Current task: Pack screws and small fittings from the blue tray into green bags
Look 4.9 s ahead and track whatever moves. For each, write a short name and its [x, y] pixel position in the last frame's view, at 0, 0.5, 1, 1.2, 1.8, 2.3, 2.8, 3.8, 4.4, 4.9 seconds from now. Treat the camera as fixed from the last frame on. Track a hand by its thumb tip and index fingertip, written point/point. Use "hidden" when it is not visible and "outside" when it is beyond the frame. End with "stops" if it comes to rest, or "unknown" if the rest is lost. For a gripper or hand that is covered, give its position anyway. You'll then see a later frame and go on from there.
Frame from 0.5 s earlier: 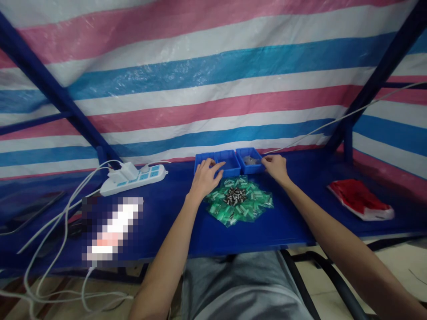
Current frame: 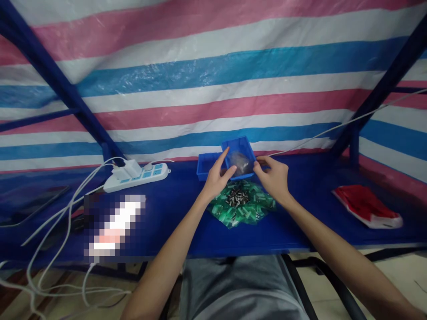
small blue plastic bin: [239, 158] [239, 164] [242, 161] [244, 160] [244, 159] [244, 158] [250, 155] [247, 157] [242, 158] [247, 155]
bunch of clear bags of silver screws: [240, 163] [241, 169] [243, 163] [245, 163] [245, 168] [245, 172] [236, 184] [238, 189] [239, 195] [239, 195]
left hand: [235, 167]/[229, 148] [243, 183]/[240, 159] [242, 176]/[238, 175] [242, 173]/[238, 174] [242, 187]/[239, 178] [244, 177]/[246, 178] [240, 175]/[235, 179] [242, 174]/[241, 173] [241, 180]/[244, 163] [243, 178]/[245, 176]
right hand: [257, 163]/[254, 161] [248, 167]/[253, 154] [251, 165]/[255, 153] [253, 163]/[257, 152] [252, 165]/[260, 150] [252, 164]/[259, 150] [256, 161]/[266, 147] [254, 163]/[262, 149] [249, 172]/[257, 150] [256, 166]/[265, 147]

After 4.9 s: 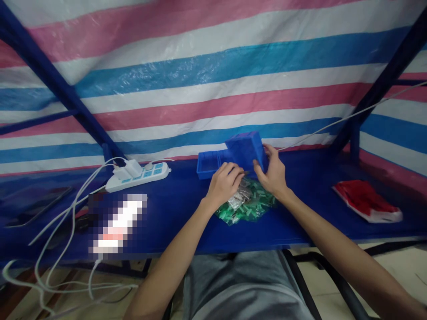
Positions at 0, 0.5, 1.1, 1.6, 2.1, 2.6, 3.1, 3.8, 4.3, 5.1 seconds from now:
small blue plastic bin: [246, 152] [265, 152] [252, 158] [250, 160] stops
left hand: [243, 175]/[245, 173] [236, 172]/[236, 164] [222, 169]/[226, 167] [221, 169]/[227, 168] [222, 170]/[225, 164] [199, 201]/[200, 194] [201, 204]/[204, 197] [202, 202]/[206, 197] [205, 204]/[207, 197] [201, 203]/[204, 196]
right hand: [255, 163]/[264, 144] [270, 154]/[275, 150] [260, 159]/[260, 157] [257, 162]/[260, 156] [258, 159]/[263, 153] [281, 187]/[279, 184] [281, 191]/[278, 188] [277, 193]/[273, 189] [266, 200]/[267, 191] [271, 196]/[264, 194]

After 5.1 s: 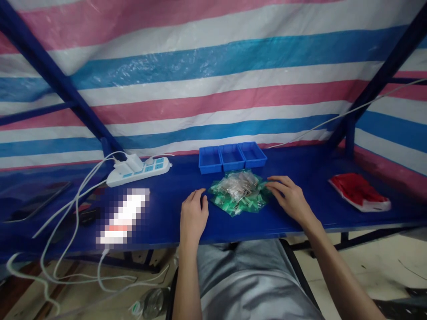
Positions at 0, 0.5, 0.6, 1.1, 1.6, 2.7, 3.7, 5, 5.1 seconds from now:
small green bag of fittings: [264, 187] [248, 160] [242, 159] [233, 161] [236, 163] [236, 165] [211, 162] hidden hidden
left hand: [205, 195]/[207, 188] [226, 166]/[233, 156] [230, 163]/[239, 151] [230, 166]/[230, 163] [232, 170]/[235, 153] [237, 171]/[237, 160] [212, 159]/[212, 158] [217, 162]/[221, 159] [217, 162]/[221, 159]
right hand: [272, 188]/[265, 187] [253, 154]/[251, 151] [246, 152]/[246, 149] [239, 162]/[236, 160] [241, 160]/[243, 164] [241, 162]/[244, 169] [243, 164]/[239, 161] [251, 182]/[251, 181] [251, 181]/[250, 180]

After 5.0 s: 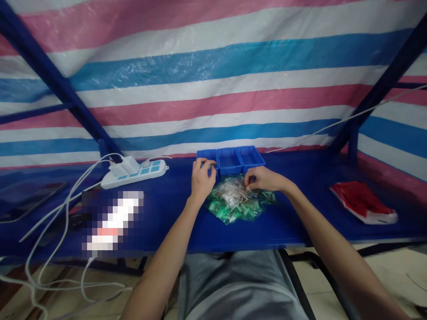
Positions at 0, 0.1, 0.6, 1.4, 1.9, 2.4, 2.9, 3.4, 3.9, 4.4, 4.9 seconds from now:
small clear bag of silver screws: [246, 185] [245, 185] [247, 180] [233, 176] [231, 177] [232, 176] [231, 175] [231, 174] [231, 174] [231, 174] [235, 177]
left hand: [213, 167]/[216, 164] [213, 167]/[216, 164] [217, 169]/[220, 165] [227, 174]/[231, 170] [228, 174]/[229, 173] [227, 175]/[230, 172] [222, 174]/[228, 166] [225, 174]/[229, 167] [227, 173]/[228, 169] [230, 179]/[233, 169] [230, 178]/[232, 177]
right hand: [247, 189]/[247, 188] [248, 187]/[247, 187] [247, 171]/[245, 170] [236, 170]/[234, 168] [235, 172]/[232, 172] [235, 172]/[232, 172] [237, 172]/[235, 168] [237, 171]/[233, 168] [236, 171]/[236, 175] [234, 172]/[236, 177] [236, 169]/[240, 176]

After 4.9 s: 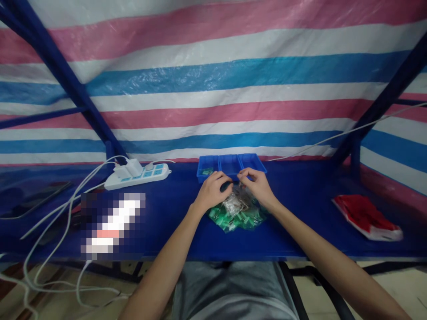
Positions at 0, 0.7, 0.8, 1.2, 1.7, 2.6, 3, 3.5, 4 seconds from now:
small clear bag of silver screws: [237, 184] [236, 181] [236, 180] [235, 178] [233, 176] [252, 171] stops
left hand: [232, 185]/[234, 183] [231, 183]/[233, 179] [229, 182]/[232, 177] [230, 183]/[232, 173] [228, 178]/[231, 176] [227, 180]/[230, 179] [236, 196]/[234, 190] [224, 190]/[230, 188] [228, 188]/[232, 190]
right hand: [239, 176]/[242, 183] [240, 175]/[235, 174] [241, 175]/[235, 173] [242, 177]/[235, 171] [237, 178]/[234, 176] [250, 170]/[248, 169] [242, 199]/[238, 189] [247, 193]/[241, 196] [241, 196]/[240, 197]

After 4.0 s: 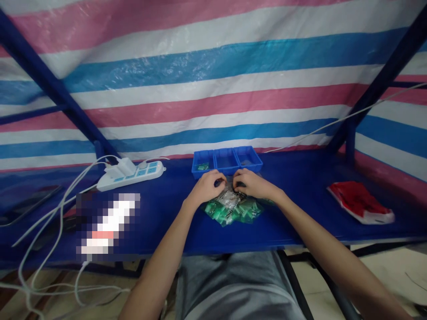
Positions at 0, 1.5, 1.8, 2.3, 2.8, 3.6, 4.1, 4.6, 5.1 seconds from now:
left hand: [223, 183]/[227, 184] [228, 180]/[227, 180] [229, 180]/[227, 178] [225, 175]/[227, 177] [226, 180]/[227, 180] [225, 175]/[227, 179] [222, 175]/[223, 172] [221, 176]/[223, 173] [219, 180]/[223, 179]
right hand: [237, 189]/[235, 191] [229, 177]/[227, 178] [232, 176]/[227, 178] [228, 180]/[227, 183] [228, 177]/[227, 176] [228, 177]/[227, 176] [231, 170]/[233, 168] [237, 171]/[234, 171] [232, 185]/[227, 180]

